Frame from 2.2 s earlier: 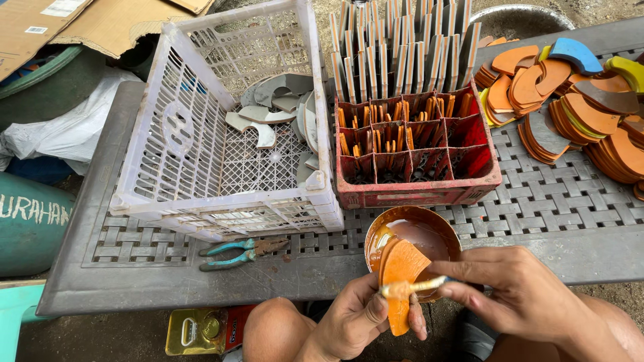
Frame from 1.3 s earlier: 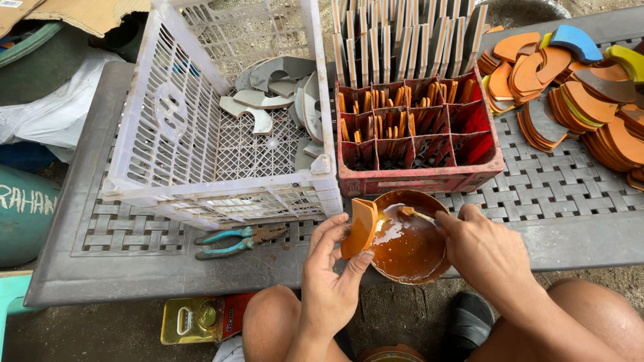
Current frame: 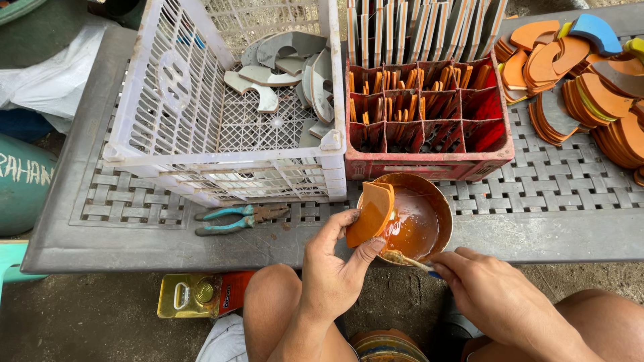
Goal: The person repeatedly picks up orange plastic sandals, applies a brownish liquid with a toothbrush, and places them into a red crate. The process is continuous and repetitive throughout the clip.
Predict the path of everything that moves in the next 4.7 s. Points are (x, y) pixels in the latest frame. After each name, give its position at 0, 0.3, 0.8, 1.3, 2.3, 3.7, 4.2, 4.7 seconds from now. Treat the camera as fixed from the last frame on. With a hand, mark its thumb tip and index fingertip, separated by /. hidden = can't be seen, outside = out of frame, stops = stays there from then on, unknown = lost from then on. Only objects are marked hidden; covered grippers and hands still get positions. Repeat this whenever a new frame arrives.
toothbrush: (418, 264) (425, 261) (445, 228) (432, 208) (444, 222) (453, 244) (490, 222) (585, 172)
curved orange sandal pieces: (371, 214) (371, 213) (382, 219) (391, 222) (386, 217) (362, 215) (366, 222) (423, 179)
left hand: (383, 241)/(367, 215) (383, 239)/(367, 215) (384, 245)/(365, 218) (388, 250)/(372, 220) (385, 245)/(367, 216) (351, 238)/(382, 202) (363, 240)/(381, 207) (409, 273)/(427, 232)
right hand: (439, 273)/(435, 260) (453, 260)/(442, 257) (463, 244)/(454, 226) (454, 223)/(452, 204) (462, 226)/(464, 208) (384, 262)/(402, 245) (406, 244)/(409, 220) (459, 191)/(463, 169)

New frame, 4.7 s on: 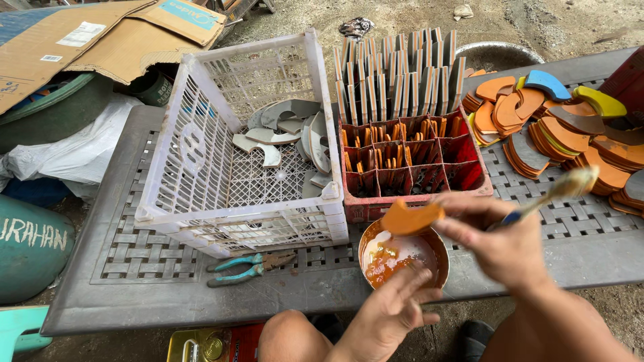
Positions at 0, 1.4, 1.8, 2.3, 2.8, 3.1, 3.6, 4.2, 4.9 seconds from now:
toothbrush: (538, 202) (433, 98) (407, 146) (417, 125) (545, 81) (514, 126) (570, 134) (486, 226) (478, 237)
curved orange sandal pieces: (411, 216) (432, 146) hidden hidden hidden hidden hidden hidden hidden
gray-faced curved sandal piece: (528, 151) (528, 151) (528, 151) (528, 151) (528, 151) (520, 144) (534, 154) (456, 238) (436, 265)
curved orange sandal piece: hidden hidden hidden hidden hidden hidden hidden (416, 269) (431, 266)
left hand: (407, 301)/(422, 265) (436, 318)/(444, 306) (436, 320)/(442, 308) (438, 319)/(444, 311) (436, 321)/(442, 310) (434, 322)/(440, 309) (438, 315)/(438, 302) (411, 280)/(417, 262) (432, 298)/(422, 274)
right hand: (442, 224)/(443, 206) (437, 135)/(436, 131) (445, 147)/(450, 150) (438, 143)/(441, 138) (526, 118)/(543, 117) (513, 158)/(527, 150) (536, 177)/(546, 168) (452, 244)/(451, 247) (439, 265)/(433, 233)

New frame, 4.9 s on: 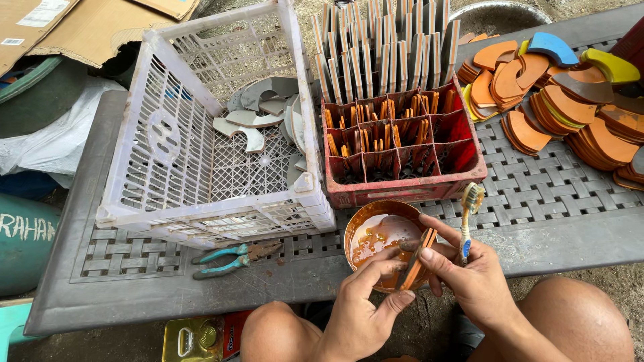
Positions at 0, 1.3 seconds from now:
toothbrush: (466, 225) (396, 240)
gray-faced curved sandal piece: (420, 258) (337, 230)
curved orange sandal piece: (414, 259) (334, 230)
left hand: (412, 296)/(402, 270) (341, 266)/(335, 245)
right hand: (424, 256)/(420, 222) (430, 257)/(405, 244)

